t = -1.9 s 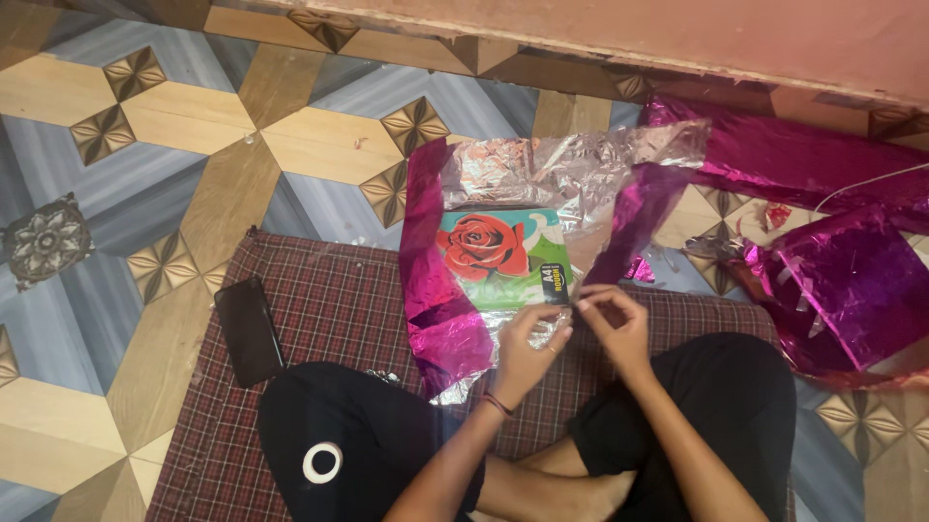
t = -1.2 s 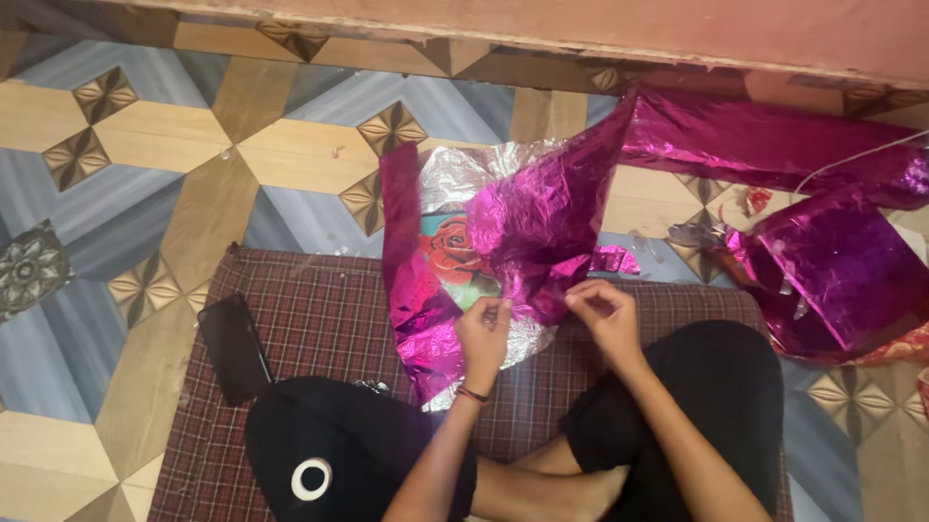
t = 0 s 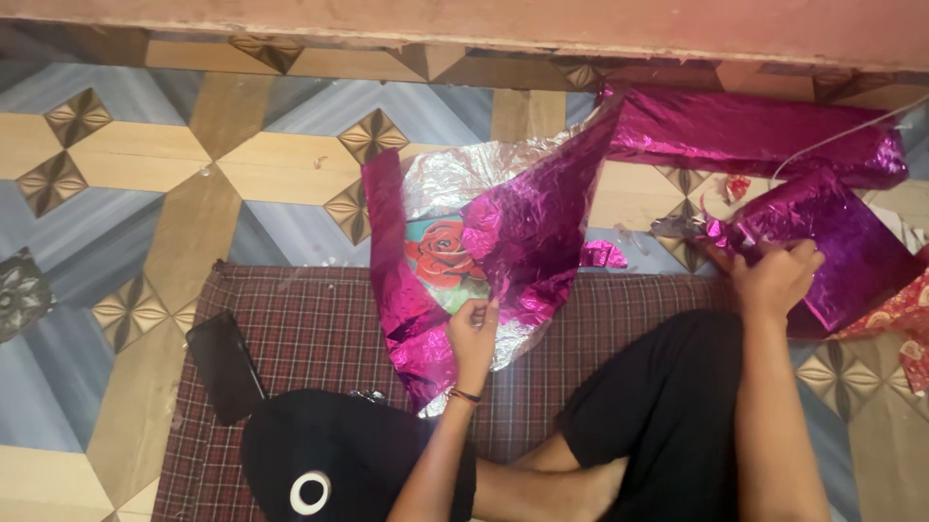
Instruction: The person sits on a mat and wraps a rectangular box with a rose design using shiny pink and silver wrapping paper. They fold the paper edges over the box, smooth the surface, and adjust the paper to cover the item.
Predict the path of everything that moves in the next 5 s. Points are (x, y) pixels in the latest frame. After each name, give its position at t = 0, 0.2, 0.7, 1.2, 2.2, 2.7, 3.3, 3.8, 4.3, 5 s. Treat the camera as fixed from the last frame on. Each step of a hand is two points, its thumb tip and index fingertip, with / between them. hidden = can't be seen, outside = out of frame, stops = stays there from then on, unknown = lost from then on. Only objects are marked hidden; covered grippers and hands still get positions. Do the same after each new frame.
pink and silver wrapping paper sheet: (486, 249) (486, 248) (481, 239) (509, 227) (487, 220) (473, 218) (476, 216) (478, 214) (483, 220) (489, 224)
left hand: (495, 303)/(492, 306) (497, 304)/(489, 294) (501, 301)/(499, 281) (456, 342)/(451, 299) (435, 308)/(430, 297) (431, 304)/(432, 303) stops
right hand: (740, 260)/(762, 256) (733, 250)/(752, 234) (538, 325)/(559, 267) (588, 278)/(592, 262) (589, 268)/(592, 264) (456, 315)/(459, 292) (456, 314)/(454, 304) (462, 324)/(458, 315) (477, 337)/(469, 329) (480, 337)/(470, 332)

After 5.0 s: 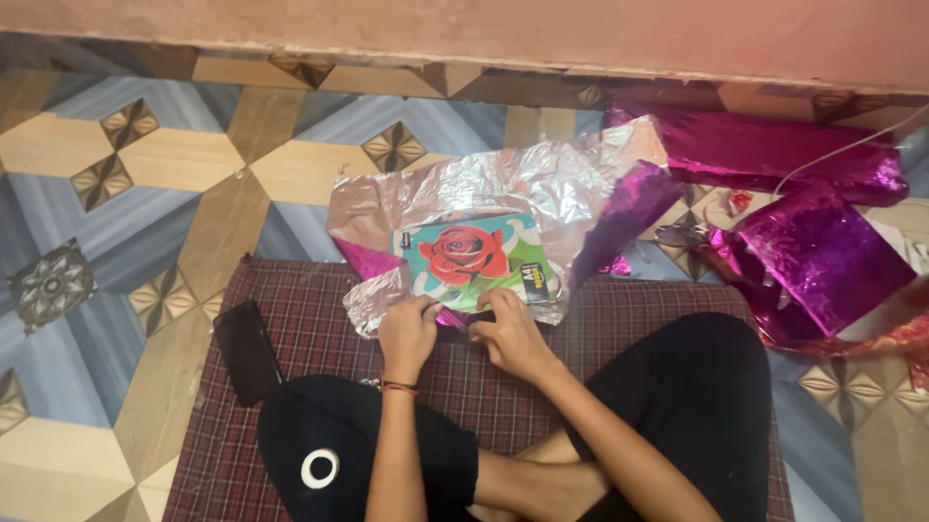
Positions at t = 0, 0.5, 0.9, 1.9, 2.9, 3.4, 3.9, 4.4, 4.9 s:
pink and silver wrapping paper sheet: (496, 232) (523, 229) (523, 232) (517, 231) (523, 245) (536, 250) (528, 256) stops
small piece of clear tape with pink foil: hidden hidden hidden hidden hidden (538, 358) (559, 323) (550, 340) (548, 333)
left hand: (440, 305)/(436, 306) (416, 294)/(415, 292) (417, 289)/(415, 287) (457, 331)/(450, 330) (448, 349)/(447, 338) (445, 344)/(447, 346) (540, 361)/(538, 302) (544, 344)/(542, 335) (527, 331)/(525, 326)
right hand: (485, 340)/(476, 334) (485, 347)/(480, 342) (488, 354)/(483, 348) (478, 333)/(476, 325) (487, 400)/(483, 392) (542, 364)/(542, 361) (561, 346)/(559, 343) (558, 349)/(552, 341) (583, 326)/(581, 305)

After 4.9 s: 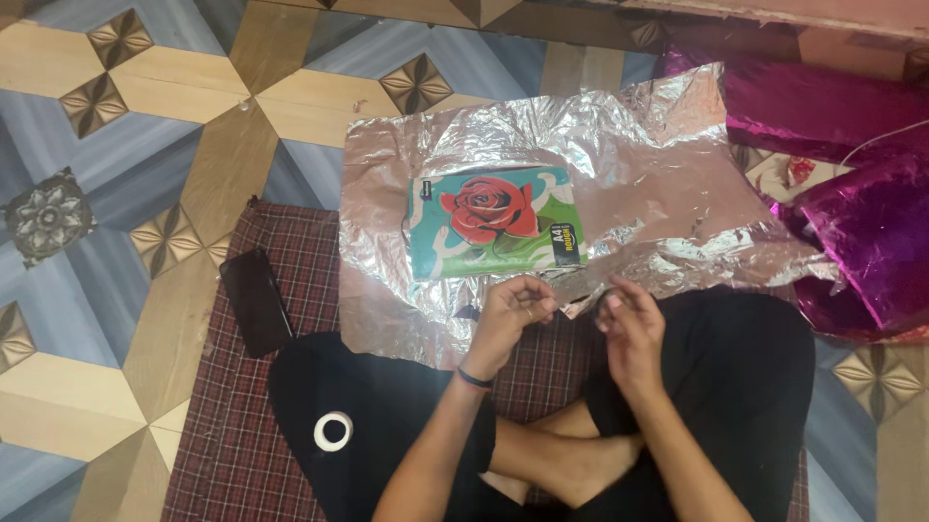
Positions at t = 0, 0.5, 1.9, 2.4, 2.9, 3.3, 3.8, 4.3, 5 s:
small piece of clear tape with pink foil: (572, 306) (566, 303) (556, 307) (572, 309) (571, 307) (559, 304) (570, 325) (567, 318) (571, 309)
left hand: (550, 303)/(548, 297) (559, 306)/(555, 299) (562, 309)/(561, 298) (564, 320)/(572, 303) (567, 311)/(563, 303) (555, 302)/(550, 293) (565, 328)/(566, 320) (568, 319)/(565, 313) (554, 313)/(565, 315)
right hand: (612, 301)/(611, 277) (577, 307)/(575, 309) (558, 320)/(550, 318) (585, 302)/(574, 303) (577, 306)/(567, 304) (565, 313)/(563, 302) (576, 330)/(568, 324) (570, 322)/(573, 317) (577, 308)/(578, 303)

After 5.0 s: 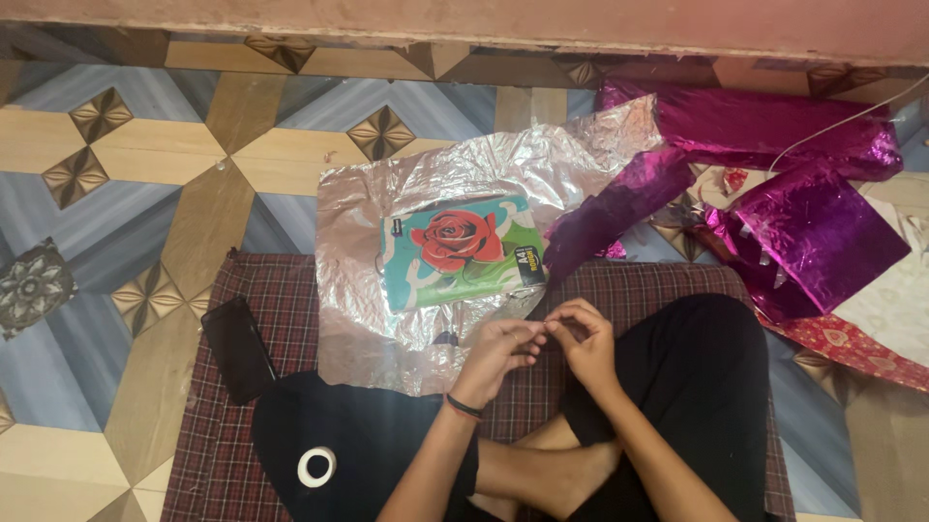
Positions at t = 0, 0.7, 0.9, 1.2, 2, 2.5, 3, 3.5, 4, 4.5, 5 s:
pink and silver wrapping paper sheet: (501, 244) (475, 268) (469, 280) (485, 277) (467, 266) (502, 253) (509, 238) (510, 225) (506, 241) (490, 293) (467, 294)
left hand: (530, 331)/(540, 333) (496, 314)/(498, 311) (510, 334)/(490, 313) (506, 330)/(512, 312) (534, 355)/(543, 328) (528, 357)/(548, 329) (532, 344)/(537, 336) (544, 343)/(535, 331) (545, 343)/(539, 330) (515, 304)/(492, 285) (530, 328)/(526, 322)
right hand: (550, 325)/(551, 320) (824, 429)/(843, 429) (839, 418)/(871, 414) (625, 305)/(627, 287) (507, 348)/(519, 306) (561, 332)/(601, 295) (644, 239)/(686, 204) (646, 230)/(688, 209) (645, 220)/(647, 215) (559, 345)/(561, 339) (514, 314)/(531, 274)

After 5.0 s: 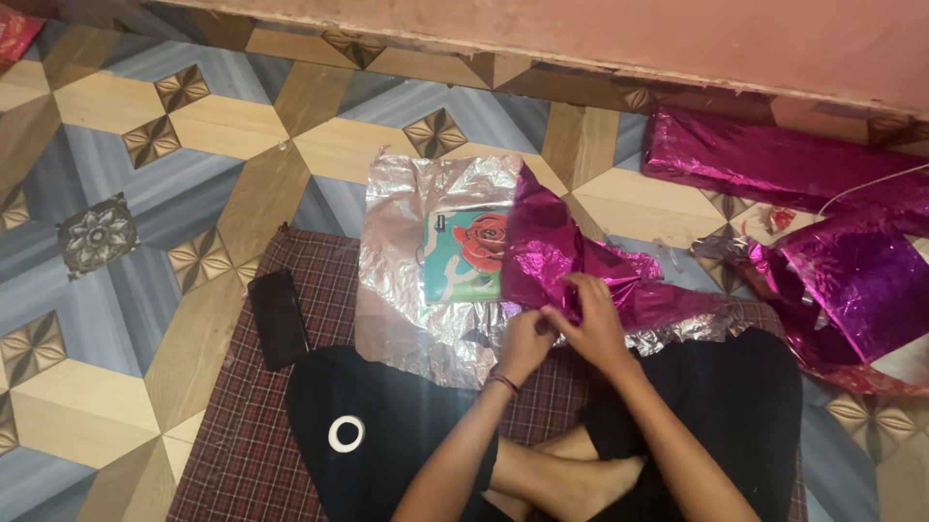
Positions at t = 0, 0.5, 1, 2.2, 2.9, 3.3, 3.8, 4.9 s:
left hand: (556, 332)/(553, 326) (538, 320)/(535, 319) (519, 297)/(510, 298) (545, 309)/(543, 268) (537, 257)/(533, 233) (538, 256)/(525, 226) (539, 255)/(532, 231) (533, 257)/(525, 236)
right hand: (545, 314)/(565, 277) (547, 317)/(552, 307) (567, 324)/(556, 317) (555, 222)/(555, 225) (557, 229)/(556, 230) (562, 227)/(560, 230) (552, 233)/(552, 235) (627, 267)/(614, 268)

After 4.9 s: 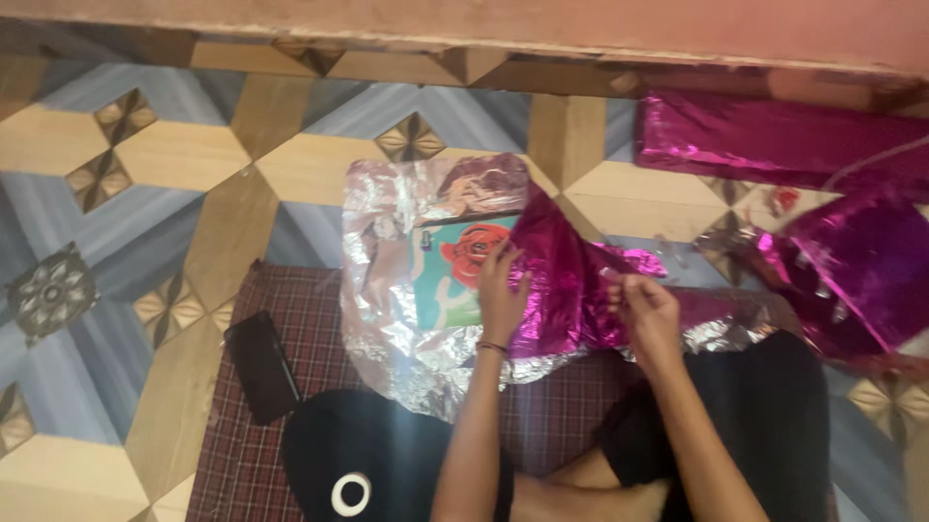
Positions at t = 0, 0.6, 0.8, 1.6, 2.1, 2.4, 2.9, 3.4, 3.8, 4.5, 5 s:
pink and silver wrapping paper sheet: (511, 283) (513, 275) (513, 278) (511, 280) (514, 283) (512, 282) (510, 277) (519, 267) (550, 256) (551, 248) (546, 258)
left hand: (528, 273)/(518, 251) (515, 278)/(507, 261) (516, 279)/(507, 261) (517, 275)/(508, 257) (518, 277)/(509, 260) (516, 279)/(507, 258) (496, 313)/(471, 289) (524, 322)/(511, 294) (529, 325)/(513, 305) stops
right hand: (632, 280)/(618, 280) (889, 326)/(891, 324) (890, 323)/(895, 322) outside (853, 330)/(861, 327) (836, 324)/(853, 323) (556, 351)/(557, 337) (535, 358)/(536, 345) (548, 331)/(549, 319) (669, 278)/(681, 268) (632, 277)/(637, 268)

